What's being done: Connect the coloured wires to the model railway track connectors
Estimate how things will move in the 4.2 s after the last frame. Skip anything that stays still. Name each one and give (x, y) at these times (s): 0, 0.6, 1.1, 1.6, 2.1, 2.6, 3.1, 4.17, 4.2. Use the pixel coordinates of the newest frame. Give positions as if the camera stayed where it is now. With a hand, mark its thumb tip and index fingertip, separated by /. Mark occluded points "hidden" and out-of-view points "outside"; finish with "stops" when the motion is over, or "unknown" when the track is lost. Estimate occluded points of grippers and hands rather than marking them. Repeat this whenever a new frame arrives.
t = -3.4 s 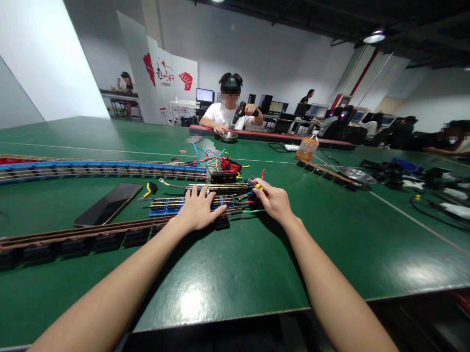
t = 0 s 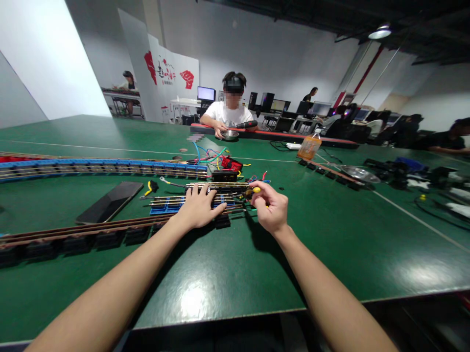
yellow-handled pliers: (253, 194) (256, 188) (266, 185) (260, 191) (259, 189) stops
right hand: (257, 197)/(249, 187) (260, 193)/(259, 174) (274, 184)/(271, 172) (269, 189)/(257, 181) (264, 184)/(262, 176) (260, 184)/(258, 172) (258, 185)/(259, 175) (256, 182)/(265, 180) (257, 182)/(264, 179)

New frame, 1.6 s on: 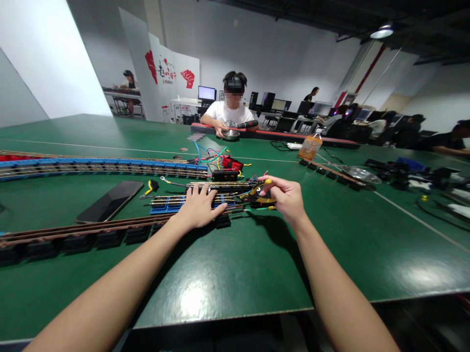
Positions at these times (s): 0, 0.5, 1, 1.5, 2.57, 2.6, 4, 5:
yellow-handled pliers: (261, 191) (260, 189) (256, 186) (256, 187) (258, 187) (258, 187) (275, 214) (266, 231)
right hand: (270, 189)/(258, 181) (265, 184)/(263, 176) (261, 184)/(259, 172) (259, 185)/(260, 175) (257, 182)/(266, 180) (257, 182)/(265, 179) (285, 223)/(289, 199) (269, 245)/(262, 227)

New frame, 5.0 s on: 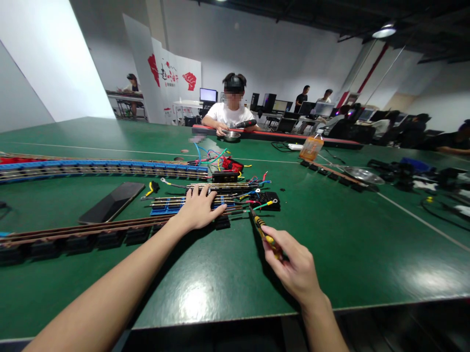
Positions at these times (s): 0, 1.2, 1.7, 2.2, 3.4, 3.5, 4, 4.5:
yellow-handled pliers: (264, 233) (264, 232) (235, 201) (193, 186) (191, 188) (191, 188) (188, 194) (190, 194)
right hand: (268, 247)/(260, 228) (266, 245)/(273, 221) (239, 222)/(254, 187) (188, 190)/(198, 172) (185, 202)/(197, 176) (184, 203)/(197, 177) (177, 208)/(198, 187) (178, 208)/(200, 193)

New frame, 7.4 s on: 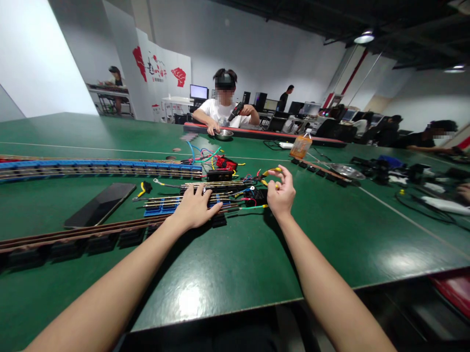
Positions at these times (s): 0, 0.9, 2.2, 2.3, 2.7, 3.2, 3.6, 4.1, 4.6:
yellow-handled pliers: (269, 177) (254, 187) (257, 187) (257, 186) (260, 179) (265, 177) (264, 178) (271, 175) (266, 179)
right hand: (271, 181)/(278, 166) (258, 191)/(247, 181) (257, 192)/(250, 178) (258, 193)/(250, 180) (254, 189)/(261, 172) (259, 180)/(269, 170) (261, 181)/(266, 168) (272, 181)/(275, 164) (266, 181)/(265, 171)

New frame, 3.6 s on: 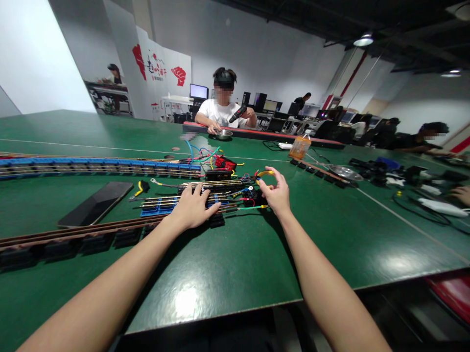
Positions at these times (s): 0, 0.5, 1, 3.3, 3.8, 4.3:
right hand: (260, 181)/(265, 169) (271, 181)/(275, 164) (265, 182)/(264, 171) (273, 181)/(272, 172) (277, 178)/(277, 172) (270, 178)/(274, 171)

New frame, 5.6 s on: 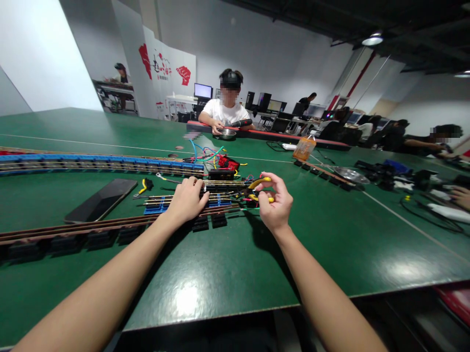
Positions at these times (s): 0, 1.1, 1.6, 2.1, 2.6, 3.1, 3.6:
yellow-handled pliers: (255, 190) (249, 202) (256, 187) (262, 189) (256, 191) (237, 215) (227, 212)
right hand: (260, 194)/(261, 176) (249, 204)/(239, 194) (261, 190)/(260, 177) (271, 189)/(270, 174) (263, 194)/(259, 179) (234, 223)/(218, 215) (218, 236)/(208, 233)

